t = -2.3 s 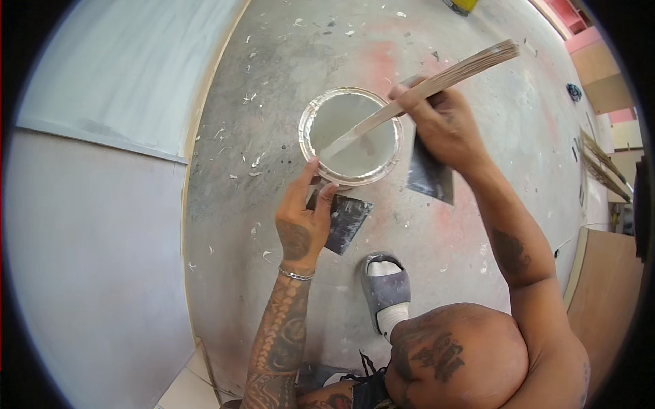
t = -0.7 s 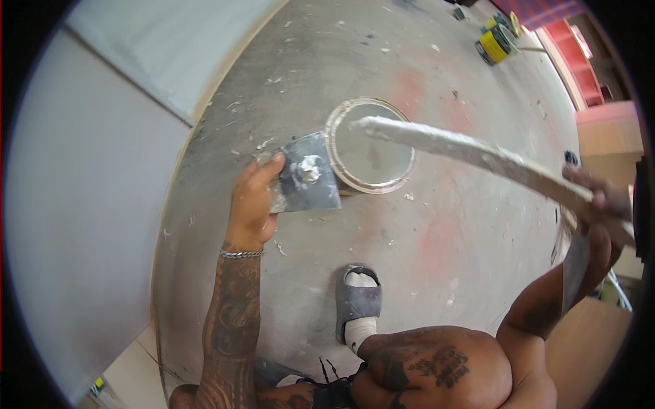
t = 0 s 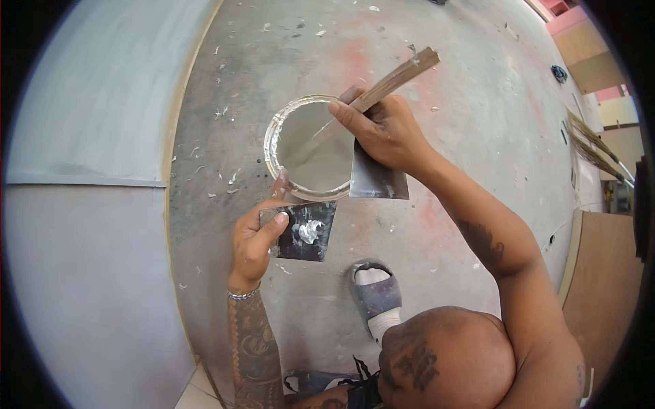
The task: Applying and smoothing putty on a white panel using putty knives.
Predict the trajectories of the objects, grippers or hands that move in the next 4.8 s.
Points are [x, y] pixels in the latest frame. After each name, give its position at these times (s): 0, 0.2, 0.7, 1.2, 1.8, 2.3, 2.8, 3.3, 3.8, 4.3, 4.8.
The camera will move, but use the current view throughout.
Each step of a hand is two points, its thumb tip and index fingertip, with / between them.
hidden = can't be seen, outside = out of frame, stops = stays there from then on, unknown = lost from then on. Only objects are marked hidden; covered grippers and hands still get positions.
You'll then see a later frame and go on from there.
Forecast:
long wooden stir stick: [370, 98] [357, 103] [451, 63] [365, 137] [550, 208] [366, 62] [334, 81] stops
putty-smeared metal scraper blade: [302, 231] [294, 233] [254, 204] [248, 209] [260, 202] [225, 199] [180, 233] outside outside outside outside
plain metal scraper blade: [377, 174] [387, 166] [581, 155] [518, 208] [463, 160] [427, 134] [339, 281] outside outside outside [53, 326]
left hand: [281, 219]/[293, 207] [270, 217]/[285, 207] [220, 200]/[232, 187] [211, 202]/[232, 191] [223, 196]/[238, 187] [191, 202]/[206, 186] [205, 284]/[175, 264] outside outside outside outside
right hand: [337, 109]/[342, 115] [339, 99]/[343, 109] [587, 59]/[541, 29] [514, 98]/[486, 88] [587, 252]/[590, 234] [376, 80]/[377, 67] [354, 263]/[336, 248] outside outside outside [68, 340]/[45, 317]

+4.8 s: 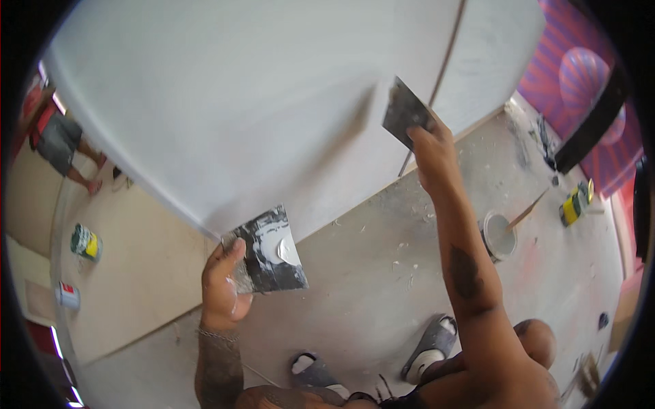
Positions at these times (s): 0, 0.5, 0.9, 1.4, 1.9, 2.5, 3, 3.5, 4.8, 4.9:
putty-smeared metal scraper blade: [266, 254] [230, 252] [180, 253] [148, 251] [152, 247] [148, 255] [154, 246] [158, 249] [209, 264] [223, 273]
plain metal scraper blade: [407, 115] [335, 104] [373, 82] [261, 131] [246, 172] [316, 99] [202, 199] [366, 96] [296, 234] [286, 244]
left hand: [235, 238]/[247, 226] [190, 231]/[210, 213] [148, 242]/[162, 227] [115, 246]/[129, 227] [115, 249]/[127, 224] [116, 252]/[128, 231] [118, 247]/[128, 224] [121, 247]/[133, 223] [174, 240]/[193, 232] [196, 246]/[213, 240]
right hand: [408, 129]/[398, 104] [336, 133]/[358, 94] [369, 109]/[378, 78] [248, 163]/[268, 111] [260, 194]/[261, 153] [320, 125]/[330, 79] [214, 221]/[197, 184] [357, 117]/[368, 89] [314, 251]/[289, 241] [316, 264]/[284, 259]

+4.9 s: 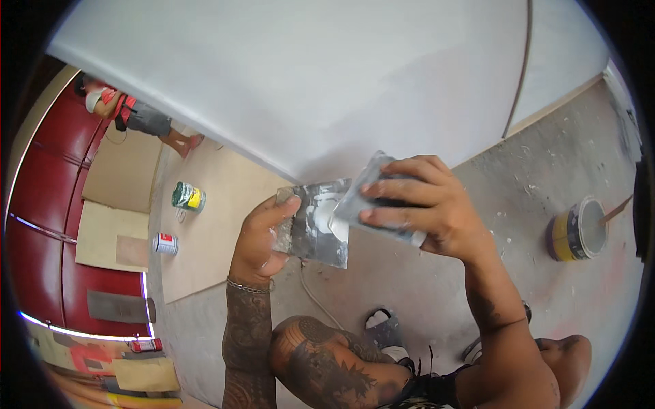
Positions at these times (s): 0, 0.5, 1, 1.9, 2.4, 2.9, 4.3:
putty-smeared metal scraper blade: [315, 222] [299, 195] [294, 193] [273, 204] [288, 199] [290, 199] [370, 216]
plain metal scraper blade: [377, 199] [485, 81] [436, 81] [330, 136] [452, 101] [366, 115] [482, 87]
left hand: [291, 197]/[309, 192] [268, 186]/[285, 174] [261, 183]/[279, 169] [243, 196]/[255, 179] [256, 191]/[268, 174] [255, 191]/[267, 174] [349, 226]/[370, 210]
right hand: [404, 222]/[371, 214] [485, 104]/[482, 75] [437, 108]/[441, 66] [332, 163]/[329, 126] [444, 121]/[452, 89] [365, 141]/[379, 103] [479, 109]/[481, 87]

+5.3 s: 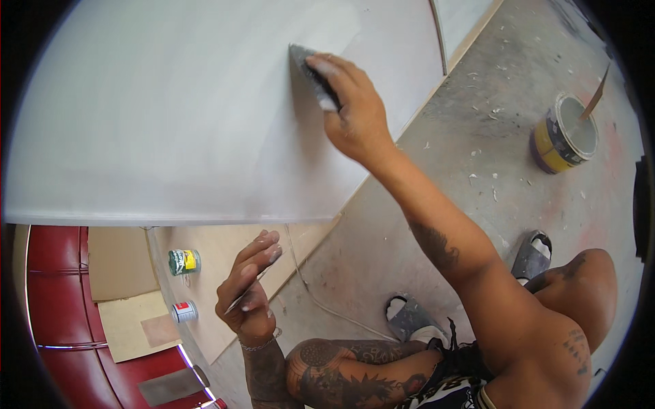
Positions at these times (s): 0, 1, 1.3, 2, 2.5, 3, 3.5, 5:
putty-smeared metal scraper blade: [252, 283] [245, 252] [231, 253] [246, 236] [241, 244] [238, 243] [261, 248] [330, 231]
plain metal scraper blade: [312, 76] [297, 241] [394, 42] [377, 61] [399, 21] [279, 176] [300, 252] [358, 216]
left hand: [253, 290]/[252, 258] [221, 253]/[232, 233] [196, 259]/[207, 235] [212, 242]/[223, 215] [206, 248]/[213, 226] [208, 252]/[212, 230] [232, 255]/[243, 238] [314, 216]/[328, 221]
right hand: [337, 96]/[316, 61] [337, 241]/[291, 235] [400, 74]/[387, 33] [381, 95]/[367, 56] [406, 50]/[392, 18] [294, 195]/[276, 163] [325, 261]/[279, 238] [384, 221]/[357, 210]

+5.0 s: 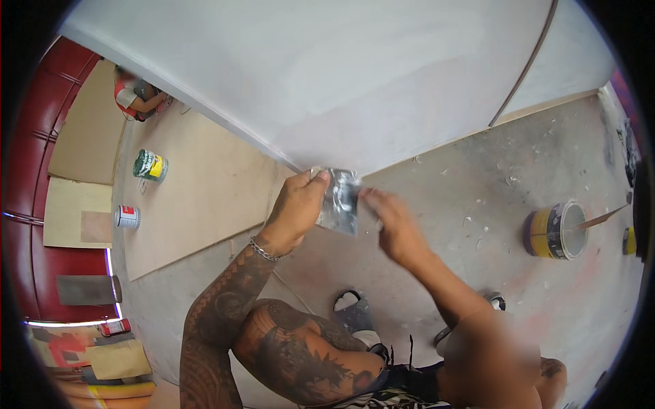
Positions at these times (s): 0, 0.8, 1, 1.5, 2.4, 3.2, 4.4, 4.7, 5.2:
putty-smeared metal scraper blade: [337, 200] [487, 246] [487, 228] [458, 238] [469, 212] [481, 221] [486, 228] [469, 219] [473, 235]
plain metal scraper blade: [366, 199] [473, 221] [488, 248] [498, 239] [514, 225] [494, 221] [521, 213] [484, 244] [496, 226]
left hand: [330, 178]/[338, 190] [463, 260]/[485, 245] [482, 238]/[489, 221] [458, 212]/[465, 224] [470, 211]/[476, 193] [474, 226]/[486, 212] [483, 213]/[482, 225] [463, 206]/[461, 209] [469, 213]/[462, 221]
right hand: [388, 216]/[370, 193] [470, 232]/[467, 237] [488, 242]/[484, 261] [498, 253]/[506, 238] [524, 227]/[517, 226] [504, 224]/[498, 227] [517, 218]/[521, 209] [492, 264]/[490, 244] [497, 244]/[498, 221]

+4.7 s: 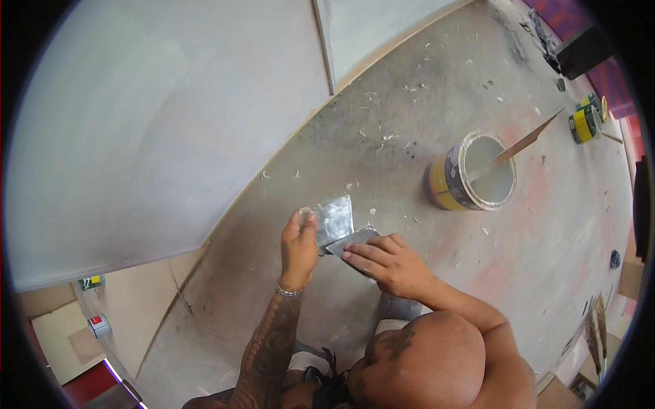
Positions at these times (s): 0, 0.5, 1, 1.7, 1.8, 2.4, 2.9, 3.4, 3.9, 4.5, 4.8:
long wooden stir stick: [517, 147] [517, 147] [517, 147] [517, 147] [517, 147] [517, 147] [517, 147] [539, 171] [531, 202] [527, 180] [549, 188]
putty-smeared metal scraper blade: [330, 222] [343, 236] [331, 228] [345, 202] [349, 214] [348, 209] [421, 241] [455, 237] [457, 239] [451, 239] [446, 242]
plain metal scraper blade: [353, 246] [372, 211] [342, 251] [387, 243] [411, 215] [395, 243] [533, 203] [526, 219] [525, 224] [501, 226] [530, 236]
left hand: [312, 214]/[317, 215] [325, 217]/[325, 226] [311, 220]/[317, 221] [344, 212]/[341, 194] [352, 222]/[354, 201] [344, 214]/[340, 207] [416, 238]/[415, 225] [463, 201]/[436, 155] [465, 199]/[440, 159] [463, 198]/[435, 158] [448, 203]/[426, 173]
right hand: [378, 261]/[357, 246] [384, 229]/[371, 205] [366, 257]/[346, 239] [396, 234]/[387, 242] [424, 220]/[420, 217] [407, 253]/[403, 239] [530, 149]/[527, 149] [514, 180]/[511, 176] [514, 200]/[510, 182] [514, 177]/[506, 177] [546, 189]/[542, 183]

